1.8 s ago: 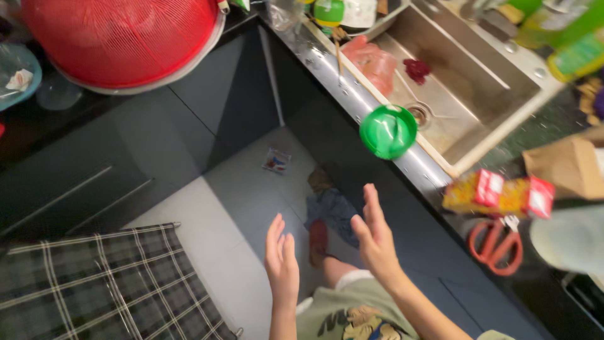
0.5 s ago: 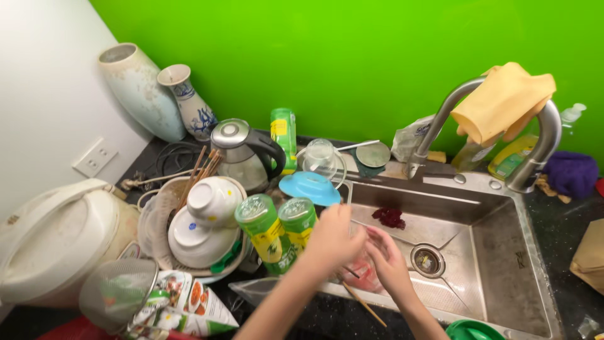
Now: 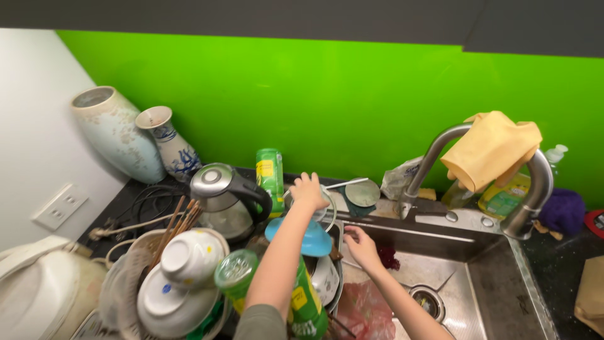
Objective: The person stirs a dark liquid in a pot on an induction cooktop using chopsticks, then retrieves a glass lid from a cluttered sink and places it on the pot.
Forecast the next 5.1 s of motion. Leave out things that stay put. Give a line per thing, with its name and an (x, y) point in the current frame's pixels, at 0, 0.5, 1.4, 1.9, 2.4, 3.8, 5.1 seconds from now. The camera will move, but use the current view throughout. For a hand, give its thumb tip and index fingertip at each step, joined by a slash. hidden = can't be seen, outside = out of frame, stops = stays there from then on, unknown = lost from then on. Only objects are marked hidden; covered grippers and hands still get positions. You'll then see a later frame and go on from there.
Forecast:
glass pot lid: (318, 211) (318, 211) (311, 186) (318, 177) (323, 182) (335, 164) (344, 166)
clear drinking glass: (316, 196) (315, 183) (300, 164) (295, 164) (296, 167) (315, 188) (310, 198)
left hand: (328, 204)/(312, 172) (322, 203)/(312, 171) (310, 181)/(294, 151) (308, 182)/(291, 152) (308, 183)/(290, 153) (322, 206)/(310, 176) (319, 214)/(299, 175)
right hand: (343, 233)/(344, 225) (339, 220)/(339, 214) (317, 201)/(306, 198) (326, 193)/(317, 190) (335, 208)/(324, 201) (342, 191)/(340, 186) (350, 194)/(352, 189)

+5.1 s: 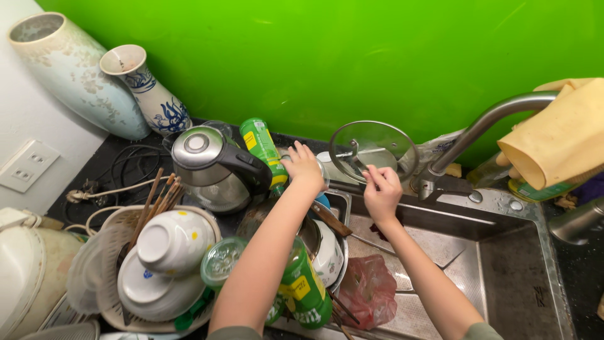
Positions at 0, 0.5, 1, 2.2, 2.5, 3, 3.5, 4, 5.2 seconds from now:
glass pot lid: (373, 153) (409, 250) outside outside outside outside outside outside outside
clear drinking glass: (316, 175) (332, 191) stops
left hand: (325, 191)/(303, 143) (363, 269)/(353, 254) outside outside outside outside outside outside outside
right hand: (366, 172)/(369, 166) (402, 267)/(405, 255) outside outside outside outside outside outside outside

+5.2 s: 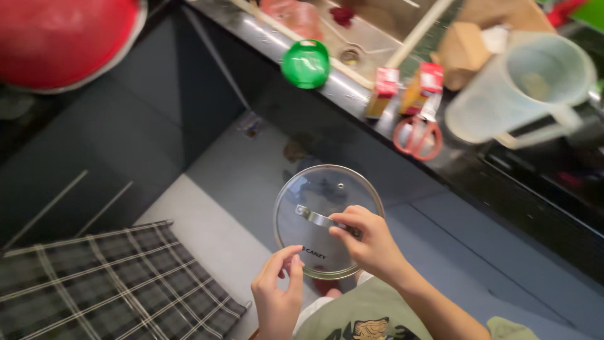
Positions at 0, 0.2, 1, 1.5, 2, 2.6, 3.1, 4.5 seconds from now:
glass pot lid: (329, 221) (284, 194) (175, 64) (132, 19) (126, 9) (116, 11) (110, 4) outside
left hand: (296, 258)/(297, 247) (256, 235)/(257, 226) (140, 74)/(142, 72) (81, 33)/(81, 30) (76, 16)/(76, 12) (80, 2)/outside outside outside
right hand: (333, 231)/(332, 220) (287, 202)/(286, 193) (174, 66)/(176, 63) (131, 15)/(135, 15) outside (114, 1)/(120, 7) outside outside

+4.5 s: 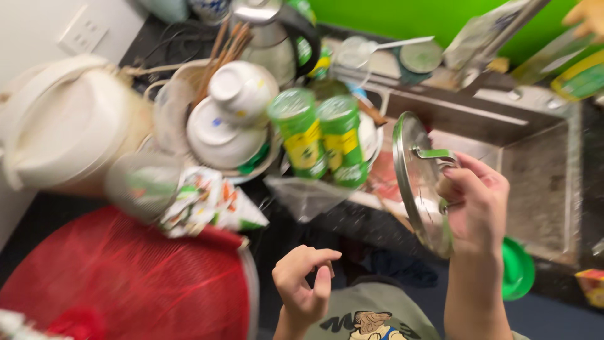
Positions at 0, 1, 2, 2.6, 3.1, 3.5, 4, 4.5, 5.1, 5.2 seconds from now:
glass pot lid: (422, 184) (425, 56) (410, 48) (393, 59) (374, 66) (374, 67) (391, 68) (391, 68) (391, 68) hidden
left hand: (327, 265)/(335, 255) (406, 190)/(408, 180) (417, 180)/(419, 172) (423, 99)/(410, 82) (402, 108)/(382, 92) (399, 110)/(382, 98) (410, 118)/(394, 107) (466, 191)/(442, 163) outside outside
right hand: (454, 172)/(450, 152) (405, 84)/(402, 85) (392, 79)/(397, 83) (379, 85)/(376, 89) (359, 88)/(355, 96) (359, 90)/(357, 87) (377, 88)/(374, 85) (463, 198)/(462, 177) outside outside

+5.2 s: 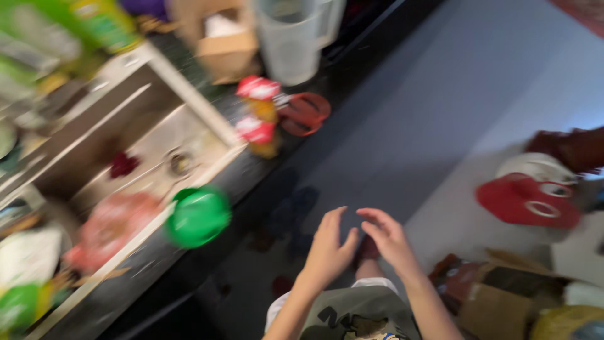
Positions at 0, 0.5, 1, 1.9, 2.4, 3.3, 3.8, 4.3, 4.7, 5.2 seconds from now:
wire-rack kitchen drawer: hidden hidden hidden (435, 49) (432, 49) (428, 47) (416, 48) (423, 51) (409, 44) hidden
left hand: (354, 231)/(345, 208) (440, 134)/(423, 119) (427, 89)/(411, 75) (455, 73)/(439, 67) (467, 73)/(461, 72) (472, 75)/(467, 75) (450, 70)/(443, 74) (435, 74)/(427, 75) (411, 65)/(394, 62) (387, 23)/(378, 18)
right hand: (365, 222)/(360, 211) (462, 129)/(456, 124) (449, 63)/(438, 45) (474, 49)/(460, 37) (500, 54)/(485, 51) (498, 43)/(493, 38) (474, 47)/(467, 39) (466, 45)/(459, 35) (435, 47)/(426, 38) (416, 60)/(410, 44)

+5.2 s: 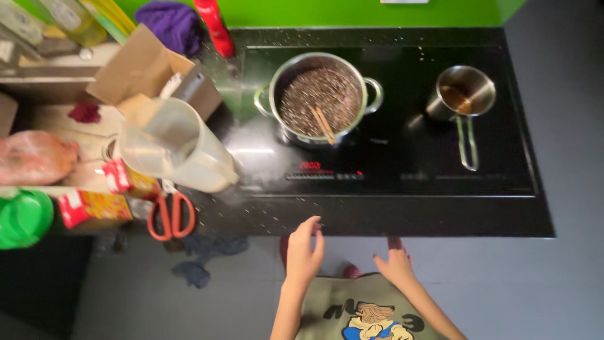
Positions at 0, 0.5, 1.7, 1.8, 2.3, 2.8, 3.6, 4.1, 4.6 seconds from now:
pair of wooden chopsticks: (323, 125) (323, 125) (348, 148) (353, 143) (346, 140) (349, 152) (324, 142) (342, 155) (372, 142)
left hand: (319, 233)/(317, 219) (280, 205)/(282, 191) (285, 190)/(290, 181) (286, 190)/(290, 180) (286, 190)/(292, 181) (287, 191)/(292, 182) (287, 194)/(292, 185) stops
right hand: (374, 255)/(390, 230) (330, 168)/(341, 152) (351, 139)/(347, 148) (357, 129)/(353, 136) (356, 135)/(348, 141) (356, 142)/(348, 147) (332, 139)/(328, 138) (342, 151)/(337, 153) (390, 126)/(377, 136)

